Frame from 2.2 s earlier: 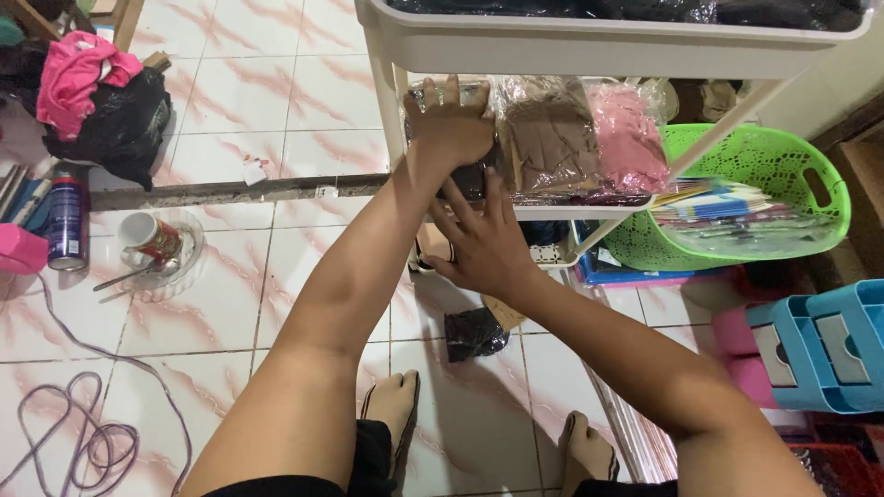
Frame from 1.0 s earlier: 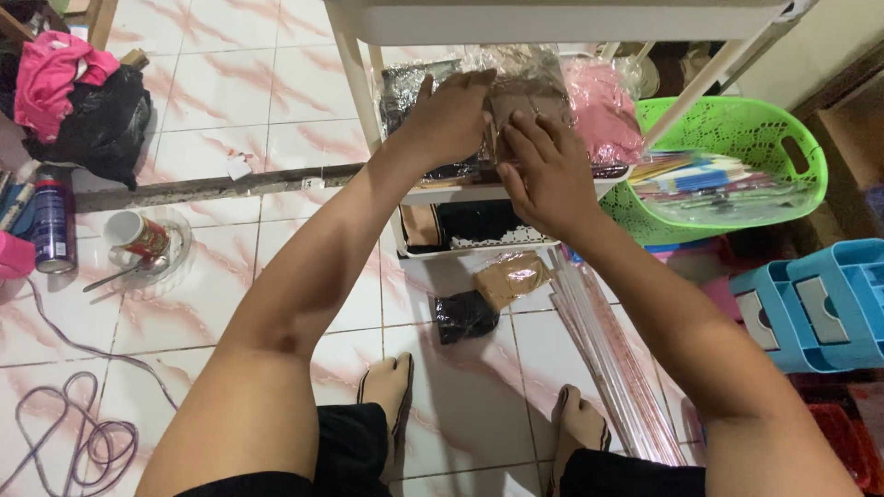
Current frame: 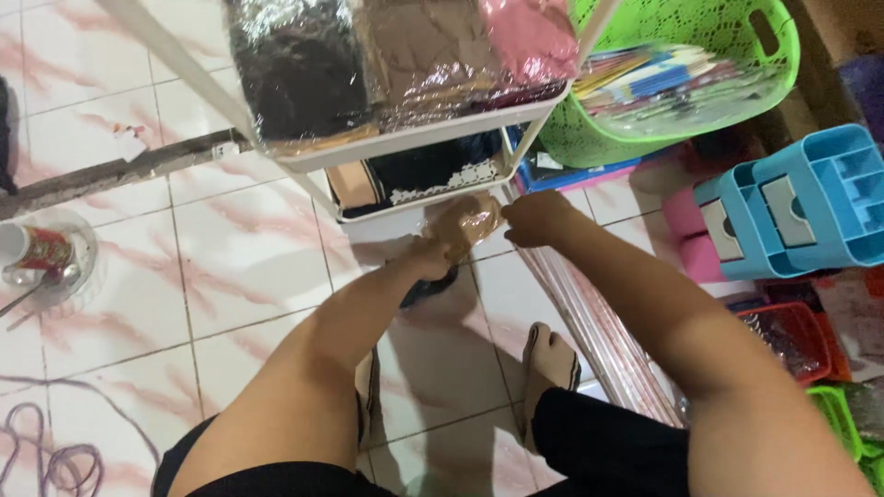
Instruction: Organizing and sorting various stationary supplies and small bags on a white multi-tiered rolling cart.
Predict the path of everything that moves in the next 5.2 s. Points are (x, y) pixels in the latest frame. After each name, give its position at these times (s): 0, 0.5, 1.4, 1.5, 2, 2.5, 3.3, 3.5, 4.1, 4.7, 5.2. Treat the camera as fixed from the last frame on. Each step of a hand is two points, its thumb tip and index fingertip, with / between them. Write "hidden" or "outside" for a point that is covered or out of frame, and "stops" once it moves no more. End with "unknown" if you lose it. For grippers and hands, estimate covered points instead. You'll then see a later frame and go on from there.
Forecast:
tan fabric in clear plastic packet: (466, 225) (471, 238) (484, 146) (481, 134) (486, 131) (448, 81) (412, 63) (412, 51) (420, 78) (410, 45) (410, 45)
left hand: (445, 265)/(443, 257) (451, 243)/(444, 243) (464, 68)/(450, 54) (465, 52)/(450, 42) (466, 48)/(466, 33) outside (441, 14)/outside (435, 31)/outside (450, 15)/outside (452, 3)/outside (426, 278)/(418, 277)
right hand: (511, 239)/(517, 223) (496, 244)/(500, 228) (529, 142)/(512, 123) (527, 141)/(517, 131) (589, 36)/(573, 45) (489, 139)/(487, 123) (474, 109)/(458, 67) (463, 84)/(458, 63) (422, 192)/(398, 115) (444, 183)/(434, 100) (498, 236)/(497, 225)

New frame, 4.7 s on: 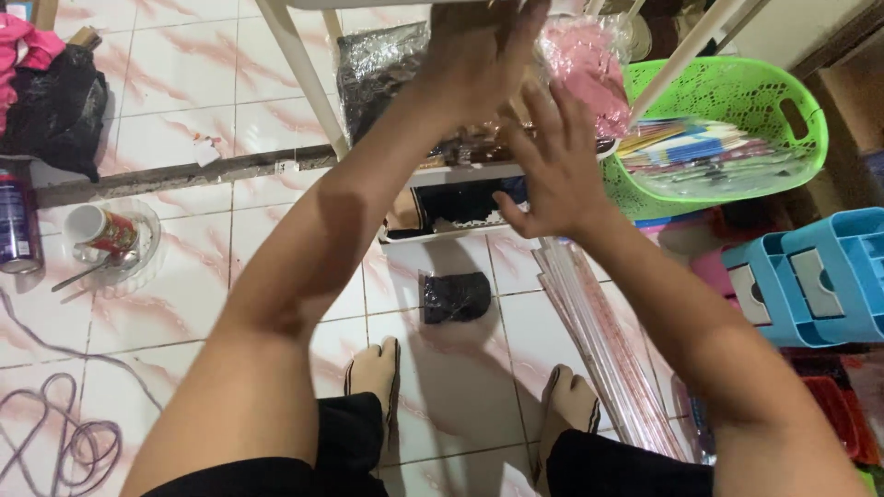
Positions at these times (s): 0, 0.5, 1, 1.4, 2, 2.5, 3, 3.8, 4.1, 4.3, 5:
black fabric in clear plastic packet: (454, 297) (463, 286) (481, 290) (539, 208) (586, 153) (635, 163) (776, 199) outside outside outside (863, 257)
left hand: (535, 37)/outside (453, 290)/(445, 289) (477, 290)/(474, 283) (536, 193)/(541, 172) (574, 75)/(571, 75) (653, 121)/(660, 64) (797, 114)/(783, 98) outside/(857, 110) outside outside outside
right hand: (499, 192)/(504, 116) (532, 255)/(531, 245) (523, 267)/(518, 241) (560, 211)/(553, 205) (628, 154)/(627, 131) (671, 97)/(672, 93) (822, 143)/(835, 126) outside outside outside outside

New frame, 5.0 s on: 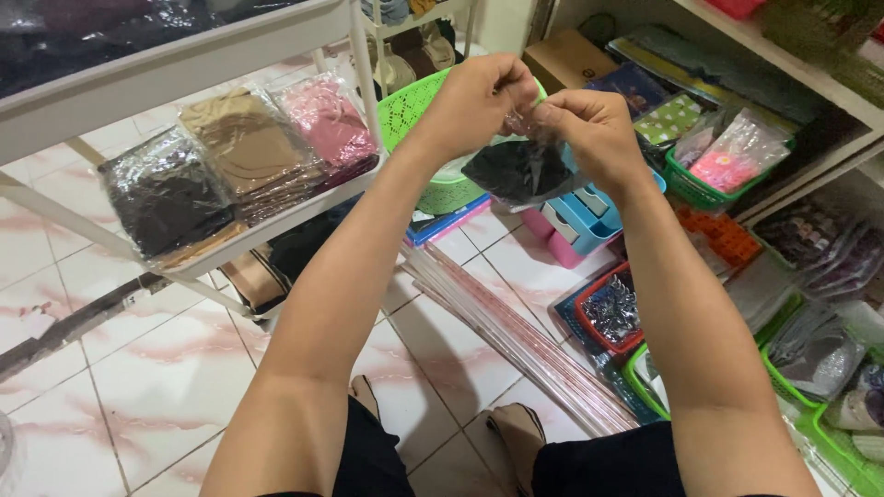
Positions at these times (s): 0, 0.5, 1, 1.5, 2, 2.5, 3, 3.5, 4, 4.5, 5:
black fabric in clear plastic packet: (522, 167) (474, 144) (332, 153) (187, 154) (170, 183) (177, 186) (198, 174) stops
left hand: (532, 91)/(527, 96) (452, 100)/(446, 100) (313, 114)/(296, 96) (162, 99)/(143, 89) (175, 132)/(155, 124) (216, 144)/(200, 119) (217, 140)/(200, 114) (232, 143)/(218, 123) (244, 125)/(220, 104) (237, 114)/(205, 91) (405, 134)/(394, 115)
right hand: (541, 114)/(531, 116) (531, 91)/(522, 87) (381, 155)/(381, 122) (239, 162)/(250, 127) (216, 197)/(207, 169) (214, 278)/(174, 216) (221, 275)/(186, 213) (237, 278)/(200, 216) (266, 164)/(263, 110) (288, 147)/(283, 96) (422, 125)/(420, 104)

